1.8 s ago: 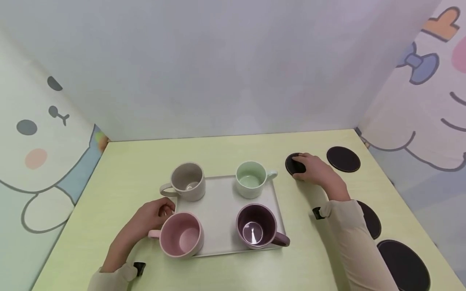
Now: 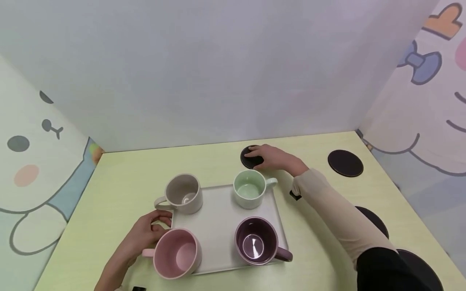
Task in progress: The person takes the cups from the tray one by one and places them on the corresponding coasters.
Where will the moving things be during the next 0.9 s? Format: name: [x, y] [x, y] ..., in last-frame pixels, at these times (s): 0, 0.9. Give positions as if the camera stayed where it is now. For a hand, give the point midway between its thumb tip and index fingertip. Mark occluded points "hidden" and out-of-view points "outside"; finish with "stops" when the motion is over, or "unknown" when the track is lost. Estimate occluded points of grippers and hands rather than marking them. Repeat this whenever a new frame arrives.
round black coaster: [254, 157] [239, 155]
right hand: [250, 163] [237, 162]

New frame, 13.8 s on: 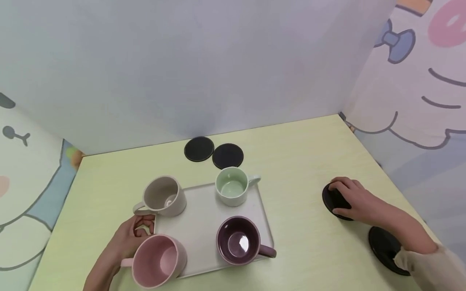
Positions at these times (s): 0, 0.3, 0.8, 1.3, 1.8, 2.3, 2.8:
round black coaster: [342, 201] [332, 195] [306, 186] [288, 179] [272, 174] [265, 173] [260, 171]
right hand: [334, 203] [325, 198] [302, 190] [283, 183] [267, 177] [260, 175] [254, 175]

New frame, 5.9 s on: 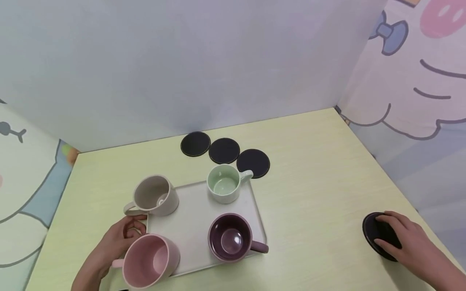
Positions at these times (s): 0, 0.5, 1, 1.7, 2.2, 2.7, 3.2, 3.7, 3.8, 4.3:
round black coaster: [387, 237] [372, 226] [350, 212] [325, 198] [309, 190] [295, 182] [286, 178] stops
right hand: [381, 232] [367, 224] [347, 212] [322, 199] [306, 190] [292, 182] [284, 178] [283, 176] [281, 174] [250, 171]

